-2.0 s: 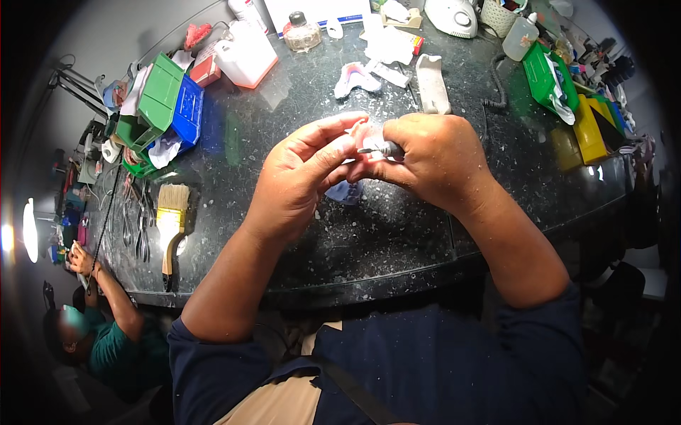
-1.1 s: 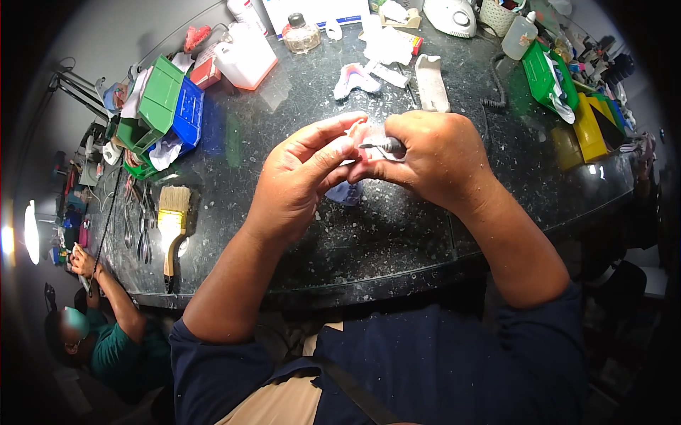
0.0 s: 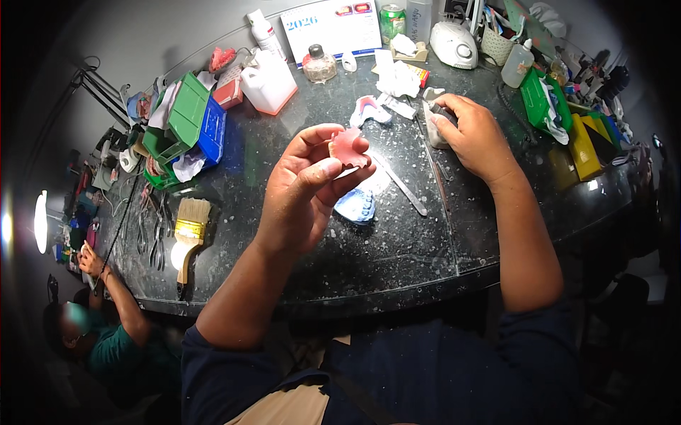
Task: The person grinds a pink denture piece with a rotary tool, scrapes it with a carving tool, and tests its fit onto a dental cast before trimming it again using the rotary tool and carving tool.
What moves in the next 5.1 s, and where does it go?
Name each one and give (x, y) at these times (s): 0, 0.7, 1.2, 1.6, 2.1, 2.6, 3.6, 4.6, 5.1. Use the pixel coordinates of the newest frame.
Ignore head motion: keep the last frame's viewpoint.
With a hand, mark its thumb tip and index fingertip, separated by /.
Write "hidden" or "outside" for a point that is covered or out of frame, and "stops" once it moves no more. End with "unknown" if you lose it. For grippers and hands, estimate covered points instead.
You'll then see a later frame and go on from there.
pink denture piece: (348, 149) (350, 159) (366, 172) (367, 170) (359, 155) (364, 156) (363, 157) (363, 158) (363, 174)
gray rotary tool handpiece: (439, 110) (456, 123) (467, 133) stops
metal carving tool: (400, 185) (400, 185) (394, 175) (405, 163) (434, 131) (423, 179) hidden (423, 187) (410, 173)
left hand: (332, 159)/(339, 120) (356, 182)/(330, 138) (366, 185)/(359, 155) (367, 189)/(356, 172) (347, 161)/(340, 150) (357, 169)/(344, 159) (355, 172)/(344, 159) (356, 171)/(343, 158) (369, 188)/(360, 163)
right hand: (438, 114)/(441, 105) (430, 122)/(440, 117) (410, 181)/(418, 173) (406, 160)/(401, 147) (443, 135)/(421, 120) (398, 178)/(402, 165) unknown

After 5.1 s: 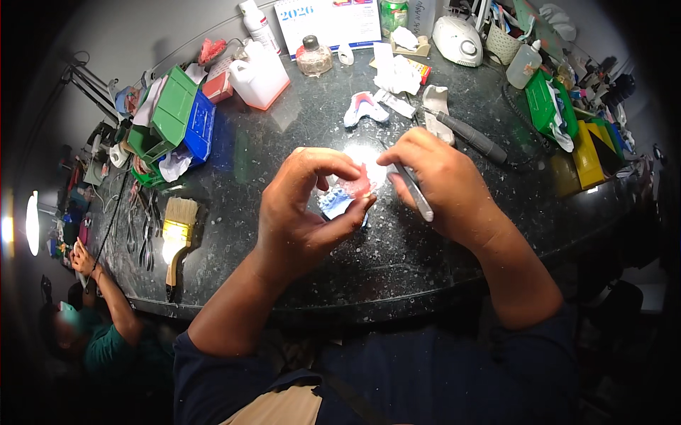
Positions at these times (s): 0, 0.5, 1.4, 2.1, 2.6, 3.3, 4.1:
pink denture piece: (356, 181) (361, 182) (368, 167) (367, 175) (363, 176) (369, 169) (368, 163)
metal carving tool: (408, 182) (386, 201) (401, 214) stops
blue dental cast: (339, 203) (339, 203) (339, 203) (355, 193) (359, 195) (358, 190) (359, 187)
left hand: (362, 195)/(353, 169) (378, 195)/(353, 160) (340, 159)/(340, 156) (367, 216)/(346, 159) (373, 216)/(352, 159) (373, 210)/(349, 153) (354, 174)/(357, 155)
right hand: (394, 174)/(393, 156) (386, 174)/(383, 158) (383, 166)/(381, 164) (377, 181)/(380, 167) (375, 175)/(381, 169) (377, 170)/(382, 161) (378, 171)/(381, 162)

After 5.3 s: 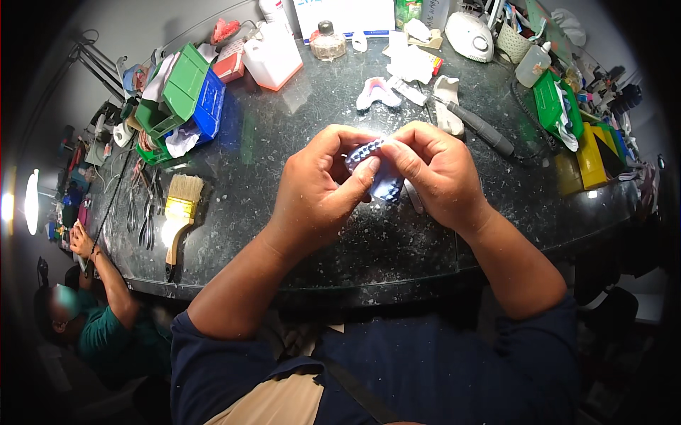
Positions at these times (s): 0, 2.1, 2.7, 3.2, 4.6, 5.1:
pink denture piece: (379, 147) (394, 144) (386, 141) (387, 143) (379, 150) (389, 145)
blue dental cast: (377, 172) (400, 157) (385, 156) (387, 158) (384, 165) (399, 157)
left hand: (371, 160)/(371, 141) (365, 149)/(382, 141) (353, 139)/(381, 143) (355, 145)/(383, 149) (356, 150)/(377, 159) (383, 163)/(391, 135)
right hand: (391, 146)/(383, 152) (405, 143)/(402, 132) (411, 140)/(394, 125) (416, 133)/(394, 129) (410, 142)/(390, 128) (399, 147)/(408, 129)

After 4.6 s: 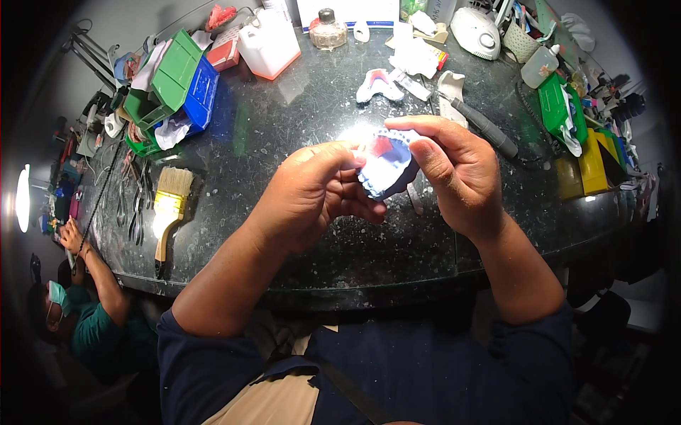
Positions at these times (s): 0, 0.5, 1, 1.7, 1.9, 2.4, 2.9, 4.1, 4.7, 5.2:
pink denture piece: (381, 147) (392, 141) (391, 146) (386, 157) (388, 162) (393, 150) (394, 157) (392, 164) (377, 142) (382, 151)
blue dental cast: (387, 164) (403, 156) (399, 159) (385, 177) (385, 180) (391, 167) (386, 174) (381, 181) (377, 155) (379, 167)
left hand: (356, 145)/(378, 155) (386, 161)/(394, 131) (389, 170)/(394, 131) (380, 167)/(388, 143) (381, 172)/(390, 146) (387, 168)/(388, 126) (381, 162)/(385, 139) (373, 171)/(380, 146) (364, 141)/(367, 123) (367, 151)/(378, 153)
right hand: (416, 140)/(395, 124) (403, 144)/(413, 126) (401, 150)/(416, 129) (391, 166)/(402, 158) (390, 170)/(404, 162) (402, 146)/(409, 150) (407, 146)/(413, 159) (395, 163)/(391, 159) (378, 197)/(389, 124) (382, 205)/(394, 134)

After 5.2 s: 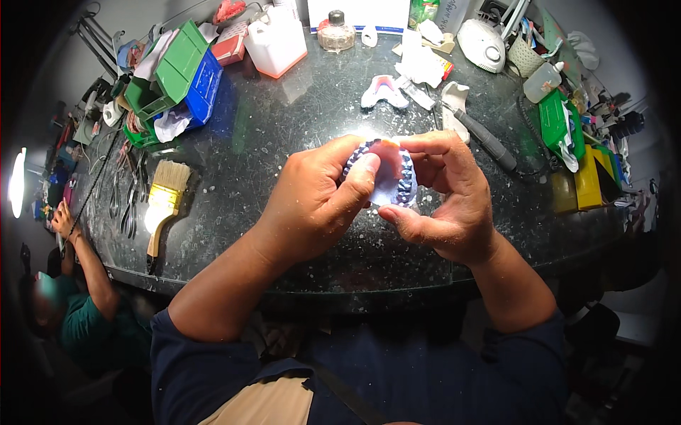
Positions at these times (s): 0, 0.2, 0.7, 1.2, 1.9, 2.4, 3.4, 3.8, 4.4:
pink denture piece: (387, 158) (389, 158) (388, 156) (391, 149) (394, 153) (374, 165) (369, 163) (365, 158) (366, 156)
blue dental cast: (383, 174) (384, 174) (390, 171) (395, 162) (397, 167) (387, 185) (381, 179) (377, 177) (376, 177)
left hand: (373, 158)/(381, 160) (373, 160)/(384, 161) (371, 152)/(386, 162) (357, 139)/(379, 161) (353, 140)/(380, 177) (384, 166)/(391, 168) (383, 170)/(379, 168) (382, 162)/(389, 161) (373, 155)/(385, 159)
right hand: (384, 212)/(401, 142) (385, 214)/(403, 144) (396, 205)/(397, 138) (425, 168)/(392, 131) (434, 168)/(394, 141) (406, 194)/(385, 143) (401, 189)/(381, 138) (398, 180)/(378, 135) (395, 179)/(377, 141)

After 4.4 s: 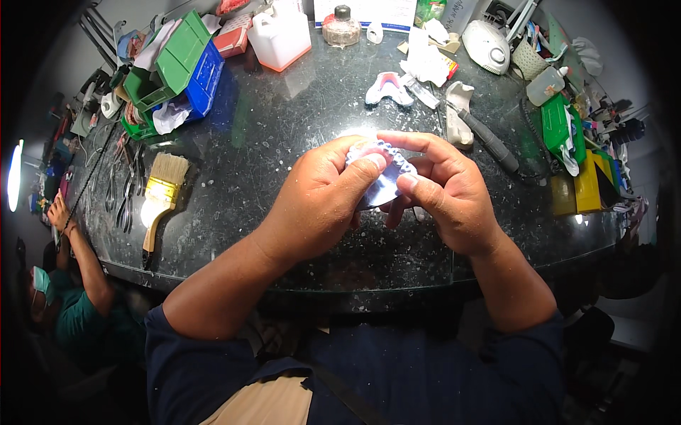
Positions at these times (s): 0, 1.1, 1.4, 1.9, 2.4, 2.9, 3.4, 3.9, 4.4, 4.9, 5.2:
pink denture piece: (371, 153) (375, 159) (376, 159) (394, 161) (401, 171) (404, 172) (408, 168) (406, 160) (438, 124) (435, 133) (403, 154)
blue dental cast: (381, 174) (401, 161) (401, 160) (390, 142) (396, 150) (396, 151) (399, 152) (396, 146) (385, 178) (377, 191) (386, 196)
left hand: (378, 152)/(390, 156) (347, 125)/(390, 130) (350, 124)/(393, 129) (390, 149)/(371, 107) (392, 170)/(376, 116) (397, 168)/(381, 117) (400, 183)/(378, 116) (395, 171)/(378, 114) (378, 194)/(389, 145) (362, 211)/(371, 167) (388, 169)/(392, 118)
right hand: (401, 178)/(382, 138) (425, 152)/(416, 127) (423, 151)/(415, 126) (423, 155)/(416, 128) (397, 189)/(397, 169) (400, 188)/(394, 170) (412, 179)/(398, 168) (409, 174)/(403, 168) (463, 119)/(435, 123) (459, 119)/(433, 132) (416, 149)/(402, 157)

